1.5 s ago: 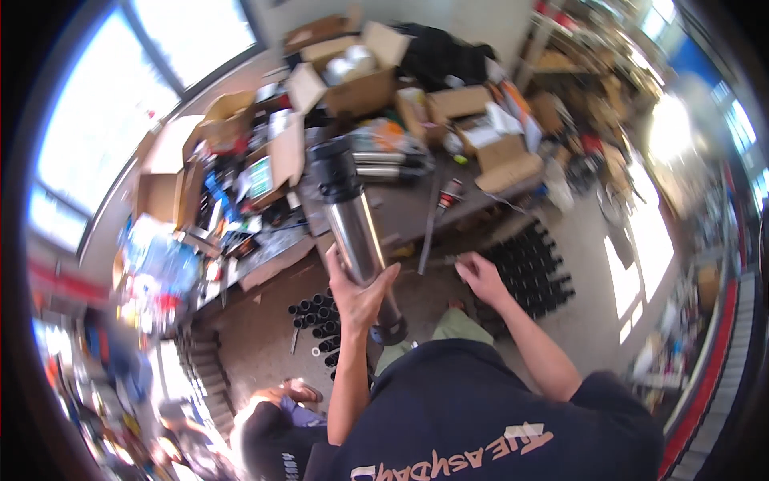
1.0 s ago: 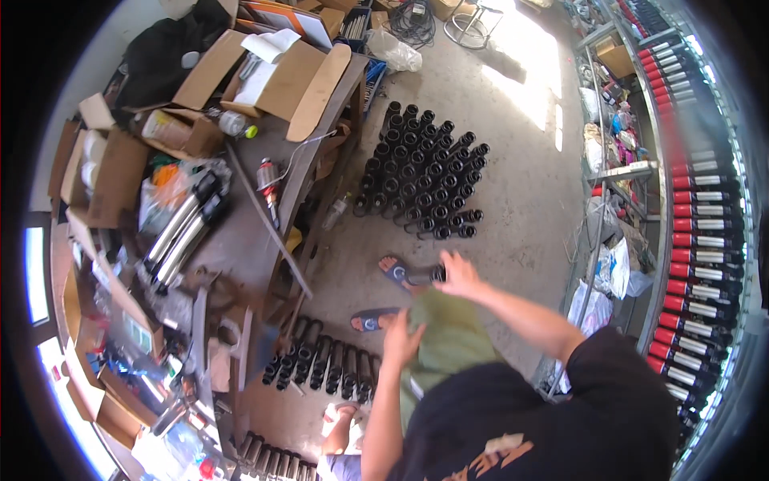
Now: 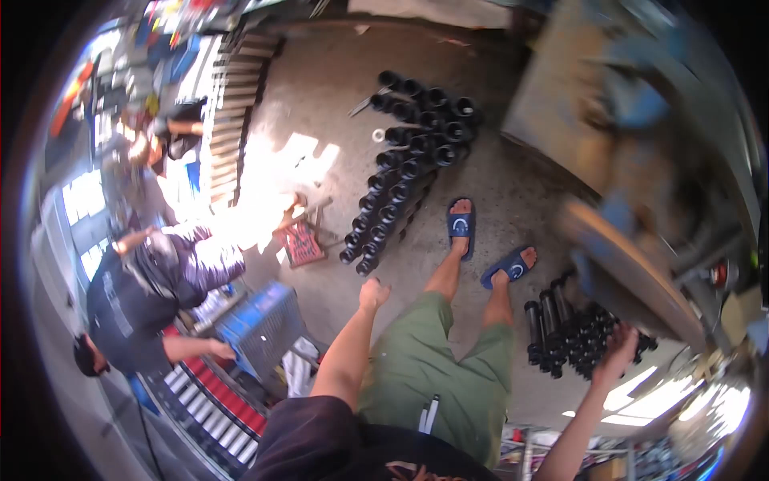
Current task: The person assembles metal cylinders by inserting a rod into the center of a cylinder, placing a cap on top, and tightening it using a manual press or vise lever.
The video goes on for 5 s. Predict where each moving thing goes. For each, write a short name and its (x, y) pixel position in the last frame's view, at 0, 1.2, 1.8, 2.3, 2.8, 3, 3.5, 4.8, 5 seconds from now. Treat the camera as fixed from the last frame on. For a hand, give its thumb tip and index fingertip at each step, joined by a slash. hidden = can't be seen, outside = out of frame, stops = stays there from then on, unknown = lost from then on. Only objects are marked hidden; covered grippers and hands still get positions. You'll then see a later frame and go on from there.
long metal rod: hidden (672, 351) (653, 403) (718, 391) hidden hidden hidden hidden hidden
right hand: (629, 332)/(625, 325) (601, 382)/(584, 389) (561, 436)/(549, 436) (613, 456)/(604, 455) unknown

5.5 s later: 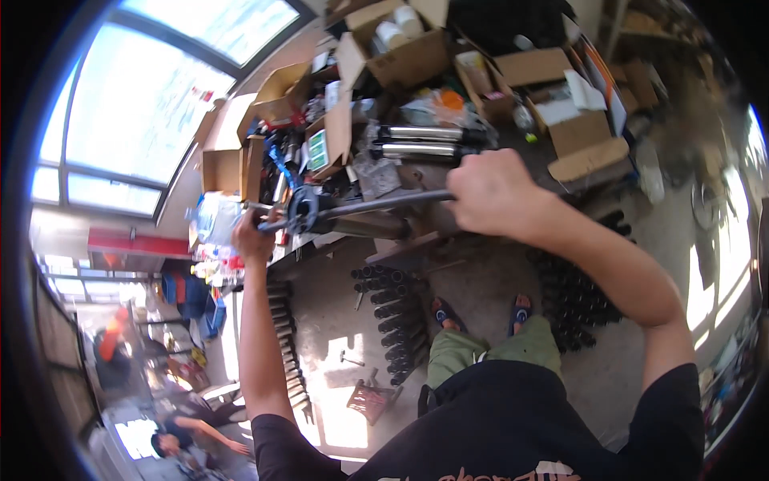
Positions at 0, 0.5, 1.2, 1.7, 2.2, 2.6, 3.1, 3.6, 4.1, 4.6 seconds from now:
steel cylinder with black end caps: (354, 222) (354, 222) (354, 222) (354, 222) (354, 222) (354, 222) (354, 222) (354, 222) (379, 220) (356, 262)
long metal rod: (367, 206) (343, 201) (343, 225) (320, 241) (304, 185) (331, 168) (334, 148) (373, 177) (518, 182) (511, 247)
left hand: (276, 206)/(260, 218) (263, 195)/(259, 211) (356, 96)/(339, 87) (319, 329)/(331, 323) (292, 266)/(281, 278) (270, 217)/(257, 223) (284, 178)/(269, 177) (295, 185)/(266, 180) (344, 213)/(360, 199) (346, 282)/(387, 237)
right hand: (457, 207)/(473, 199) (486, 229)/(511, 224) (347, 334)/(352, 354) (323, 136)/(309, 114) (336, 87)/(331, 82) (424, 104)/(431, 87) (460, 118)/(476, 105) (474, 186)/(491, 169) (615, 195)/(626, 203) (551, 292)/(560, 303)

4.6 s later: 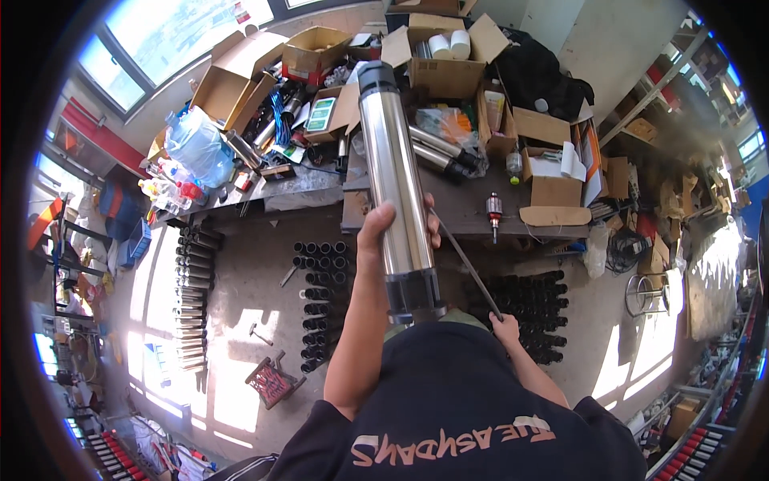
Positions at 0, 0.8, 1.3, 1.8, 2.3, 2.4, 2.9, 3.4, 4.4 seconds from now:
steel cylinder with black end caps: (396, 192) (380, 238) (365, 155) (362, 176) (362, 176) (362, 176) (362, 176) (374, 183) (352, 227)
long metal rod: (466, 265) (481, 280) (471, 186) (380, 128) (342, 109) (331, 101) (297, 101) (483, 148) (440, 218)
left hand: (382, 205)/(420, 188) (358, 232)/(394, 233) (355, 149)/(375, 155) (259, 183)/(285, 174) (240, 172)/(233, 180) (235, 184)/(227, 180) (228, 157)/(219, 159) (353, 168)/(375, 161) (323, 216)/(366, 202)
right hand: (491, 314)/(496, 326) (496, 337)/(498, 352) (529, 238)/(536, 243) (473, 95)/(482, 90) (451, 98)/(459, 90) (456, 92)/(460, 85) (465, 113)/(468, 103) (561, 149)/(563, 152) (455, 272)/(460, 278)

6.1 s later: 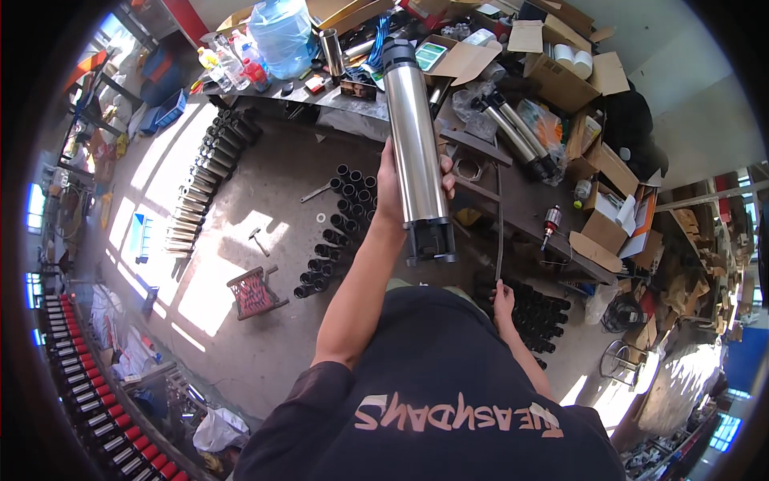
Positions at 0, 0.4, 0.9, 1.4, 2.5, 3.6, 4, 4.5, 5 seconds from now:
steel cylinder with black end caps: (417, 150) (410, 143) (467, 276) (462, 299) hidden hidden hidden hidden hidden
steel cylinder with black end caps: hidden hidden hidden hidden (377, 231) (474, 122) (496, 134) (496, 133) (481, 130)
long metal rod: (500, 226) (496, 224) (503, 215) (503, 215) hidden (531, 260) (549, 226) (576, 223) (498, 162)
left hand: (389, 142)/(437, 144) (378, 137)/(431, 154) (440, 286)/(450, 254) (417, 302)/(416, 292) (373, 236)/(364, 240) (504, 84)/(482, 72) (504, 147)/(517, 122) (508, 146)/(515, 125) (511, 125)/(504, 96)
right hand: (500, 283)/(497, 288) (501, 301)/(500, 308) (518, 322)/(554, 274) (458, 304)/(472, 306) (508, 265)/(502, 276) (507, 331)/(502, 345) (542, 311)/(540, 326) (586, 316)/(587, 327) (471, 333)/(487, 283)

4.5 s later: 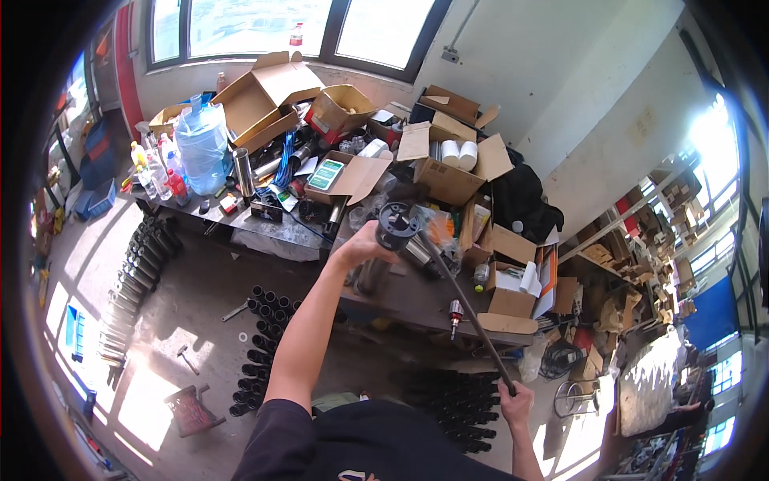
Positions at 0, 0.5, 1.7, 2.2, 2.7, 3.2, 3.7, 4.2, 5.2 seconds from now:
long metal rod: (469, 310) (371, 296) (422, 232) (407, 238) (356, 276) (331, 236) (315, 225) (335, 180) (386, 209)
left hand: (395, 261)/(399, 239) (395, 241)/(387, 215) (331, 246)/(335, 251) (328, 185)/(318, 181) (361, 158)/(352, 158) (435, 189)/(447, 176) (235, 301)/(233, 302) (290, 231)/(267, 230) (300, 213)/(292, 201)
right hand: (504, 381)/(509, 389) (387, 426)/(389, 385) (489, 179)/(489, 182) (484, 273)/(507, 283) (402, 334)/(421, 363) (247, 291)/(239, 307) (399, 188)/(407, 174) (440, 179)/(440, 171) (461, 235)/(479, 219)

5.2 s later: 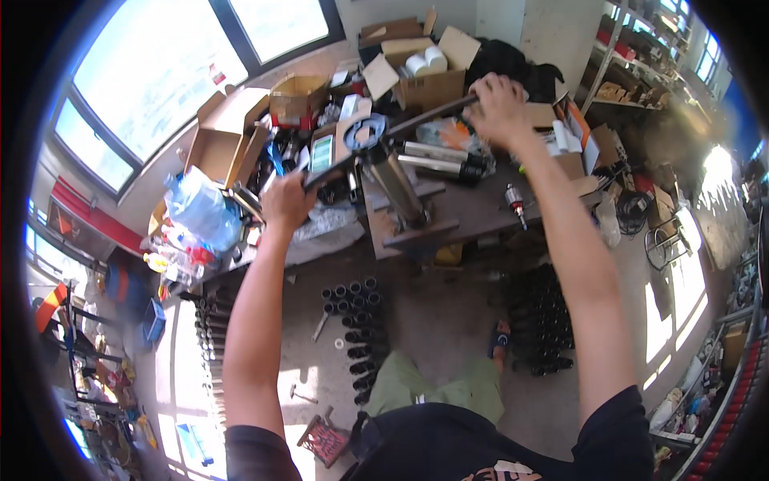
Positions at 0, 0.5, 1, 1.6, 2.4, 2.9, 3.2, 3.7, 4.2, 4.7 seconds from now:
long metal rod: (384, 137) (346, 174) (351, 179) (326, 200) (448, 184) (450, 178) (447, 152) (378, 123) (422, 110) (307, 142)
left hand: (308, 190)/(294, 186) (316, 234)/(301, 236) (432, 87)/(420, 79) (312, 91)/(302, 89) (363, 110)/(349, 121) (371, 114)/(355, 126) (369, 126)/(353, 155) (404, 200)/(398, 214) (433, 165)/(430, 186) (497, 147)/(487, 147)
right hand: (468, 114)/(474, 91) (282, 266)/(271, 283) (283, 269)/(294, 301) (385, 325)/(373, 354) (523, 248)/(529, 246) (536, 213)/(544, 219) (510, 141)/(514, 136) (373, 57)/(369, 48) (375, 52)/(400, 46) (268, 213)/(242, 162)

